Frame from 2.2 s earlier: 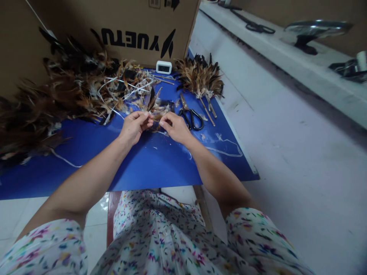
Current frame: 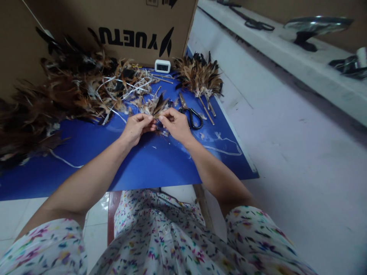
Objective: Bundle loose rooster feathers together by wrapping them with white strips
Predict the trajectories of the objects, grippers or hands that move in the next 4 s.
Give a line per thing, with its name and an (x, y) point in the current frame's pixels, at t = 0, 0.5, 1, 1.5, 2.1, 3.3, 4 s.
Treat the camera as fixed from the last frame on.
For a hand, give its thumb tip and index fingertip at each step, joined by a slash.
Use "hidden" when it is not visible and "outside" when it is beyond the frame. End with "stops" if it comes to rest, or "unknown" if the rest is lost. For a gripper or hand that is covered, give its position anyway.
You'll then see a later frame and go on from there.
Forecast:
small bunch of brown and black feathers: (159, 108) (162, 112) (160, 116) (158, 117) (156, 118) (161, 109) (136, 91)
left hand: (155, 116)/(152, 120) (156, 120)/(154, 123) (155, 124)/(156, 126) (154, 123)/(154, 125) (153, 125)/(155, 125) (151, 116)/(151, 119) (137, 104)/(138, 109)
right hand: (160, 117)/(161, 120) (169, 107)/(172, 110) (168, 113)/(166, 115) (165, 119)/(160, 117) (164, 122)/(158, 120) (174, 103)/(171, 105) (153, 133)/(155, 131)

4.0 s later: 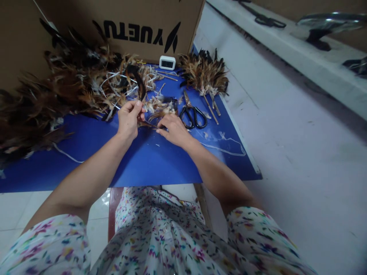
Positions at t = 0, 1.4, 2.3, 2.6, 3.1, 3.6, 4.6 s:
small bunch of brown and black feathers: (140, 87) (146, 90) (155, 95) (154, 95) (157, 97) (155, 96) (162, 109)
left hand: (141, 100)/(142, 106) (145, 102)/(144, 108) (153, 105)/(150, 112) (152, 105)/(149, 111) (156, 108)/(152, 113) (152, 105)/(149, 111) (157, 115)/(153, 122)
right hand: (157, 130)/(158, 129) (161, 120)/(162, 123) (163, 120)/(164, 122) (163, 120)/(163, 122) (157, 123)/(157, 125) (160, 119)/(162, 121) (171, 108)/(168, 110)

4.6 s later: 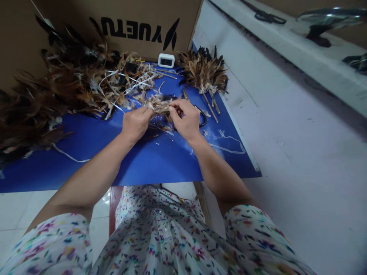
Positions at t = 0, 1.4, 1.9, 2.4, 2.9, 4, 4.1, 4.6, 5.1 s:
small bunch of brown and black feathers: (161, 108) (164, 111) (161, 113) (165, 107) (167, 106) stops
left hand: (156, 114)/(152, 120) (156, 116)/(157, 120) (156, 118)/(157, 119) (159, 114)/(156, 118) (163, 115)/(158, 119) (163, 116)/(161, 122) (163, 116)/(162, 122) (164, 119)/(159, 122) (163, 118)/(159, 121)
right hand: (170, 107)/(167, 108) (167, 116)/(165, 117) (166, 118)/(164, 119) (172, 106)/(168, 107) (158, 116)/(163, 118) (158, 114)/(164, 122) stops

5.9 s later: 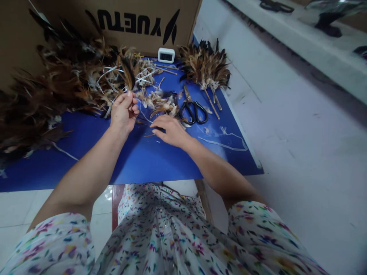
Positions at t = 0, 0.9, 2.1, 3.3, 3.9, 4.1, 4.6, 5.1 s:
small bunch of brown and black feathers: (128, 77) (113, 72) (109, 75) (165, 108) (165, 109) (165, 112) (149, 96) (126, 82)
left hand: (133, 88)/(132, 96) (117, 88)/(120, 92) (118, 85)/(118, 93) (159, 114)/(157, 120) (159, 116)/(157, 122) (159, 116)/(157, 122) (151, 104)/(147, 110) (133, 91)/(130, 100)
right hand: (154, 130)/(150, 129) (152, 135)/(150, 132) (143, 109)/(145, 108) (162, 104)/(163, 107) (162, 105)/(161, 110) (161, 106)/(160, 111) (168, 100)/(167, 101) (182, 120)/(181, 121)

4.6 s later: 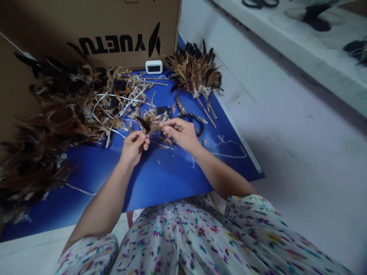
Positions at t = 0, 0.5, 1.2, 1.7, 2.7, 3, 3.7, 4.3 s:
small bunch of brown and black feathers: (144, 125) (120, 116) (131, 119) (144, 124) (164, 138) stops
fluffy brown feather: hidden (177, 141) (171, 139) (170, 138) (176, 142) stops
left hand: (148, 135)/(144, 138) (129, 123)/(127, 130) (138, 128)/(135, 134) (150, 136)/(146, 139) (166, 148)/(162, 153) stops
right hand: (163, 128)/(163, 126) (179, 138)/(179, 139) (176, 141)/(180, 141) (171, 141)/(174, 141) (169, 144)/(169, 145) (170, 145)/(168, 145) (169, 146)/(169, 147) (168, 148)/(169, 149)

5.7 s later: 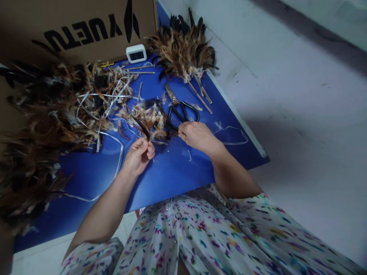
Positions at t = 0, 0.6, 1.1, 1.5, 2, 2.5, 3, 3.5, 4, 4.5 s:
small bunch of brown and black feathers: (144, 129) (144, 129) (144, 129) (145, 129) (144, 129) (133, 125) (133, 124) (134, 124) (138, 126) (146, 130)
dark brown feather: (173, 132) (170, 131) (167, 129) (164, 132) (161, 134) hidden hidden hidden hidden hidden
light brown feather: hidden hidden hidden hidden hidden hidden (158, 119) (159, 116) (157, 123) (158, 137)
left hand: (150, 142)/(147, 148) (150, 142)/(147, 147) (150, 142)/(148, 147) (150, 143)/(149, 147) (150, 143)/(148, 147) (141, 136)/(139, 144) (140, 135)/(140, 141) (141, 135)/(140, 141) (143, 140)/(142, 144) (149, 144)/(146, 149)
right hand: (182, 134)/(182, 138) (177, 132)/(178, 133) (173, 132)/(172, 127) (171, 133)/(169, 132) (168, 130)/(166, 133) (166, 122)/(160, 123) (164, 120)/(162, 123) (166, 117)/(165, 115) (161, 122)/(165, 121) (153, 140)/(158, 137)

